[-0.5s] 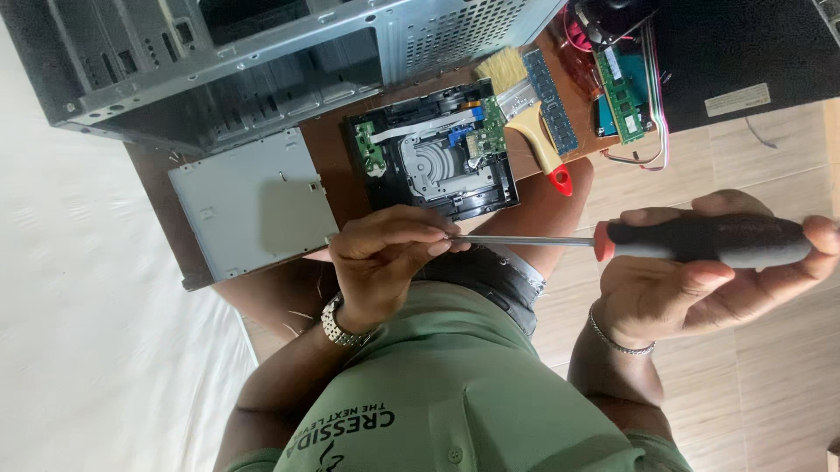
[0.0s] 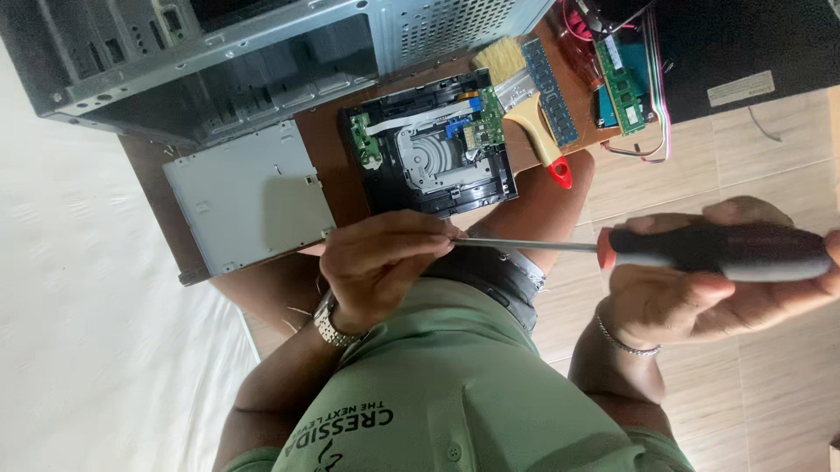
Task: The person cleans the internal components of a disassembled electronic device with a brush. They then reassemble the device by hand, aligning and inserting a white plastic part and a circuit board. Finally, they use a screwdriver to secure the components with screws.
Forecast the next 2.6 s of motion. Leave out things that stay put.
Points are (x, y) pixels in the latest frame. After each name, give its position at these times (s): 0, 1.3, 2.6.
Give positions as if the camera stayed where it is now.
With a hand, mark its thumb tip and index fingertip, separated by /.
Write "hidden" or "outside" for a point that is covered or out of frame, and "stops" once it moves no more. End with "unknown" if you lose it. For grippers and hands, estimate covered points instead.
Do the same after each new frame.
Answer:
black and red screwdriver: (663, 249) (594, 216) (579, 187)
left hand: (445, 250)/(444, 245) (437, 237)/(425, 181) (438, 223)/(418, 177)
right hand: (717, 284)/(821, 267) (594, 243)/(569, 200) (582, 210)/(577, 204)

